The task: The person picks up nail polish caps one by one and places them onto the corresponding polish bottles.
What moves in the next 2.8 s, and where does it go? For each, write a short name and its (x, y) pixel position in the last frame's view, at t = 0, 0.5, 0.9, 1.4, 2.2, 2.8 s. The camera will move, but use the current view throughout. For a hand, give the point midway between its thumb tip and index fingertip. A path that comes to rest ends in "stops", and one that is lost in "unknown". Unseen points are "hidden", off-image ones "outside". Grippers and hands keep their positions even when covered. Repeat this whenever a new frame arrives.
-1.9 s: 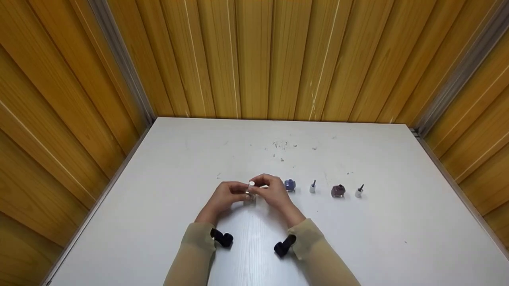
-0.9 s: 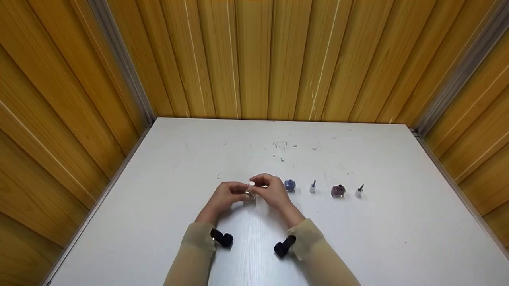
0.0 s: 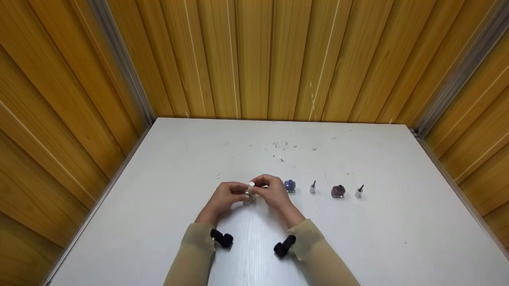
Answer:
clear nail polish bottle: (250, 194) (250, 193) (249, 191) (246, 187) (243, 184) (241, 184)
white brush cap for clear polish: (251, 185) (251, 184) (251, 182) (247, 178) (243, 174) (240, 174)
left hand: (254, 196) (255, 195) (255, 193) (251, 188) (240, 180) (238, 180)
right hand: (254, 188) (255, 187) (254, 185) (250, 181) (247, 176) (244, 176)

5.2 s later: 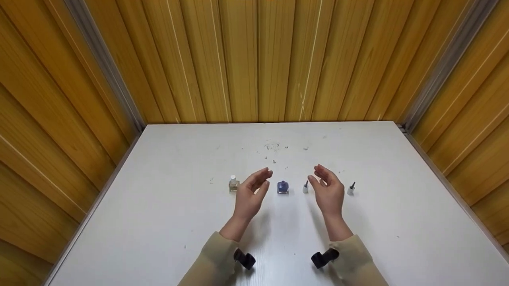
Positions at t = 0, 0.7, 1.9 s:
left hand: (272, 177) (280, 186) (284, 189)
right hand: (318, 173) (312, 186) (310, 188)

